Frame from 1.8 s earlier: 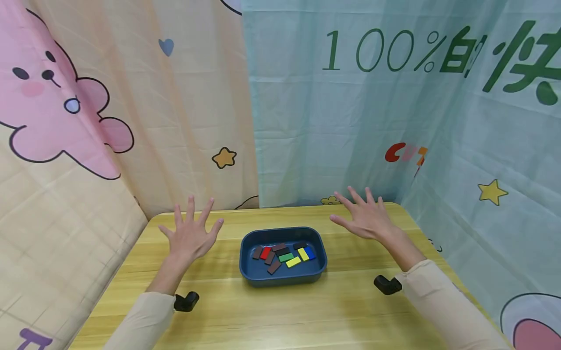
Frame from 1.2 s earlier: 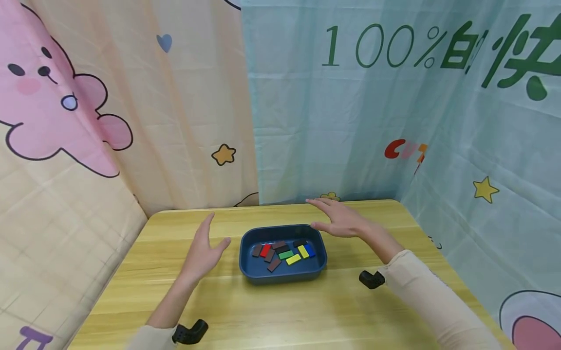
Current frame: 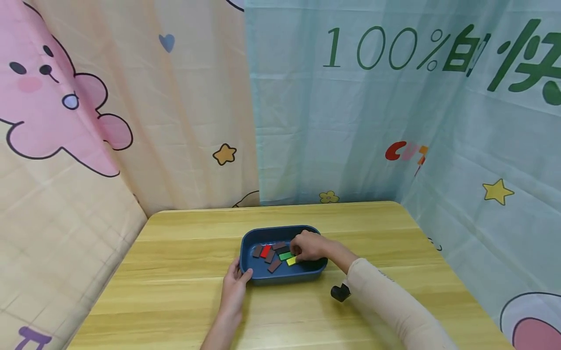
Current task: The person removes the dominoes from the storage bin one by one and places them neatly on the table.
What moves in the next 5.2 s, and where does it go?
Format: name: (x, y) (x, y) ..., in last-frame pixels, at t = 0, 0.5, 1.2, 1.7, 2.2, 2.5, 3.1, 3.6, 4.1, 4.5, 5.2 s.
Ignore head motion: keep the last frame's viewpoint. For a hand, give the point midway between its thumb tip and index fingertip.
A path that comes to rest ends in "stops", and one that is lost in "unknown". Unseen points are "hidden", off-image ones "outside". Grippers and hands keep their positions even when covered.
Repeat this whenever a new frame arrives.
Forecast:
yellow domino: (292, 261) (289, 250) (307, 229) (325, 223) (337, 231) (338, 237) stops
right hand: (292, 260) (291, 253) (308, 233) (327, 227) (338, 235) (340, 241) (340, 242) (340, 242) (338, 230) (329, 225) (303, 228)

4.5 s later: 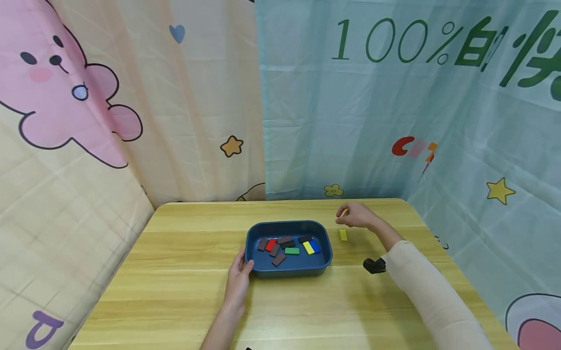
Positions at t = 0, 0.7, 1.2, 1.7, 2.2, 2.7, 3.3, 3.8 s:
green domino: (292, 251) (292, 251) (292, 251) (292, 251) (290, 249) (291, 247) (293, 238) (301, 232)
right hand: (335, 221) (308, 224) (296, 236) (291, 245) (292, 252) (292, 251) (294, 244) (302, 237)

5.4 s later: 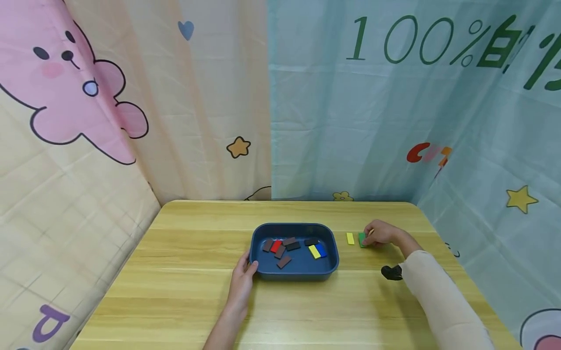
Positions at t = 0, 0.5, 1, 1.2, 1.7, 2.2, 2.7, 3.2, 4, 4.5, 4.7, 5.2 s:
brown domino: (284, 262) (284, 262) (284, 262) (284, 262) (284, 262) (284, 262) (284, 262) (284, 262) (283, 264) (284, 251) (287, 247) (299, 236)

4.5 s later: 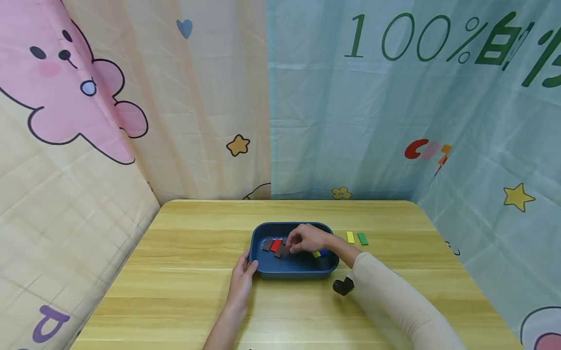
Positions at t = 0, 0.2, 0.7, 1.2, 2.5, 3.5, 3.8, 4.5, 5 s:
brown domino: (285, 250) (288, 245) (300, 234) (314, 228) (355, 223) (372, 237) (373, 239) stops
right hand: (287, 251) (291, 247) (302, 238) (316, 231) (357, 228) (375, 243) (377, 245) (379, 242) (371, 236)

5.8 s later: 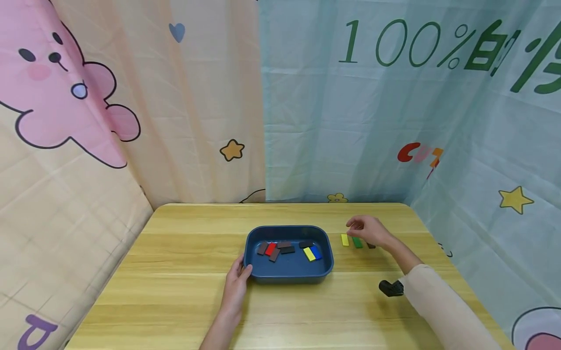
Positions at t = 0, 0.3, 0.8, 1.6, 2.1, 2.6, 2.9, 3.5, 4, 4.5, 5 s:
yellow domino: (309, 254) (309, 254) (309, 254) (309, 254) (309, 254) (308, 254) (306, 254) (301, 248) (310, 236) (327, 229) (346, 229)
right hand: (347, 231) (336, 229) (318, 231) (300, 246) (302, 255) (304, 258) (300, 255) (295, 246) (302, 235) (321, 228) (341, 227)

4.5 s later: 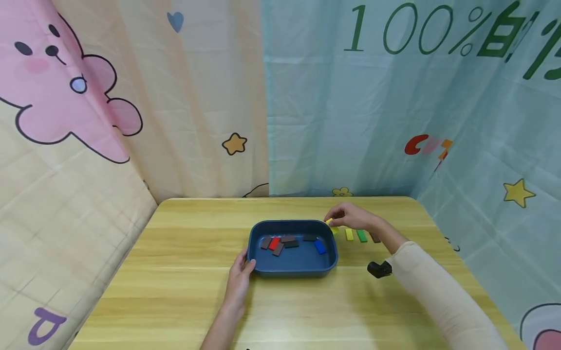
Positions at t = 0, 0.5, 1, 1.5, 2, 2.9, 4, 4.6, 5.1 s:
yellow domino: (332, 226) (352, 226) (371, 228) (384, 234) (390, 238) stops
right hand: (325, 224) (346, 223) (366, 224) (379, 230) (386, 235) (386, 235) (371, 221) (350, 219) (337, 219)

